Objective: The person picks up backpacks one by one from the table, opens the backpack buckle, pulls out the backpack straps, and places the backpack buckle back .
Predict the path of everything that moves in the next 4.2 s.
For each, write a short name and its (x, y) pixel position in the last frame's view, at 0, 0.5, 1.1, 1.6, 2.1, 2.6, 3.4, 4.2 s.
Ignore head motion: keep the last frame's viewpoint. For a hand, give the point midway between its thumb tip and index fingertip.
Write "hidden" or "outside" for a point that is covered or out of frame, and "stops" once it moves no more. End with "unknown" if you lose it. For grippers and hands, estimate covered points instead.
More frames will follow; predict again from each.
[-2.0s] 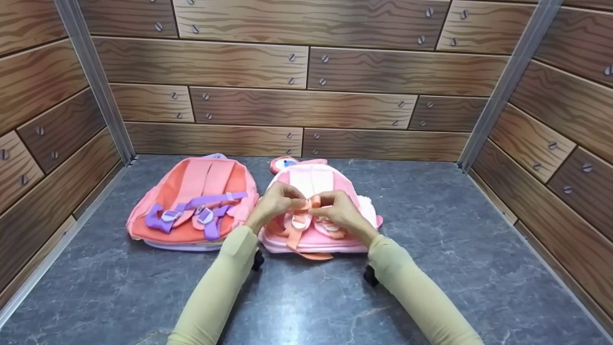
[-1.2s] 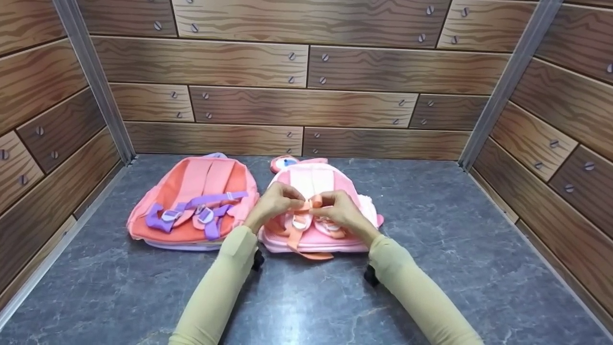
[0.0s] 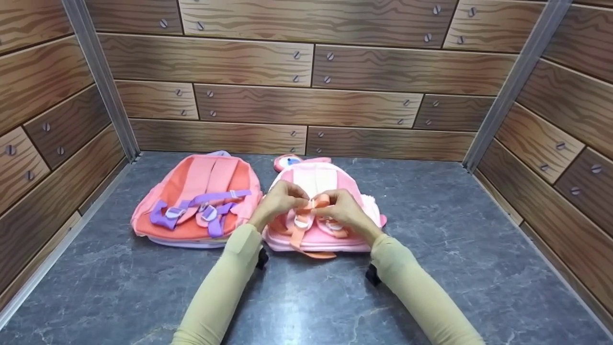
orange backpack strap with buckle: (313, 203) (316, 203) (316, 203) (320, 204) (321, 202) (326, 202) (324, 206) (316, 206)
right hand: (321, 212) (324, 209) (327, 203) (334, 198) (338, 195) (356, 182) (350, 191) (326, 207)

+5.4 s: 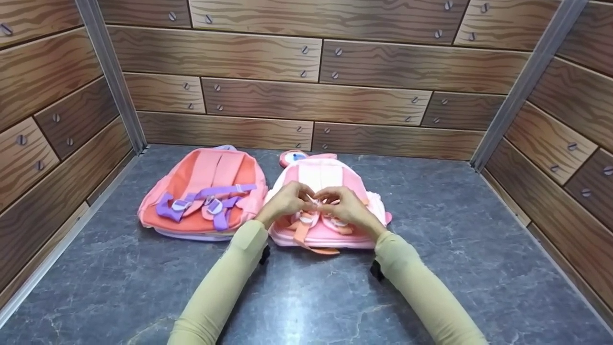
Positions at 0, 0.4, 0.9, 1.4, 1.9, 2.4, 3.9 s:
orange backpack strap with buckle: (315, 204) (317, 205) (318, 203) (319, 201) (321, 200) (322, 199) (326, 195)
left hand: (325, 208) (326, 212) (324, 211) (328, 208) (328, 203) (330, 203) (334, 198)
right hand: (323, 207) (324, 207) (326, 204) (328, 203) (331, 201) (332, 199) (341, 195)

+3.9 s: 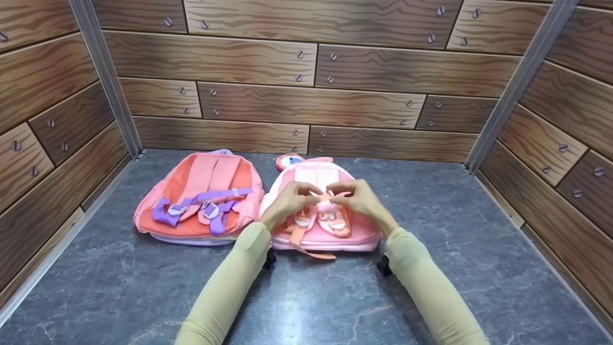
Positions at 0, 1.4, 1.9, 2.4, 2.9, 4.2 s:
orange backpack strap with buckle: (323, 198) (326, 196) (327, 195) (329, 195) (333, 194) (338, 207)
right hand: (337, 198) (341, 198) (342, 197) (345, 196) (353, 194) (362, 202)

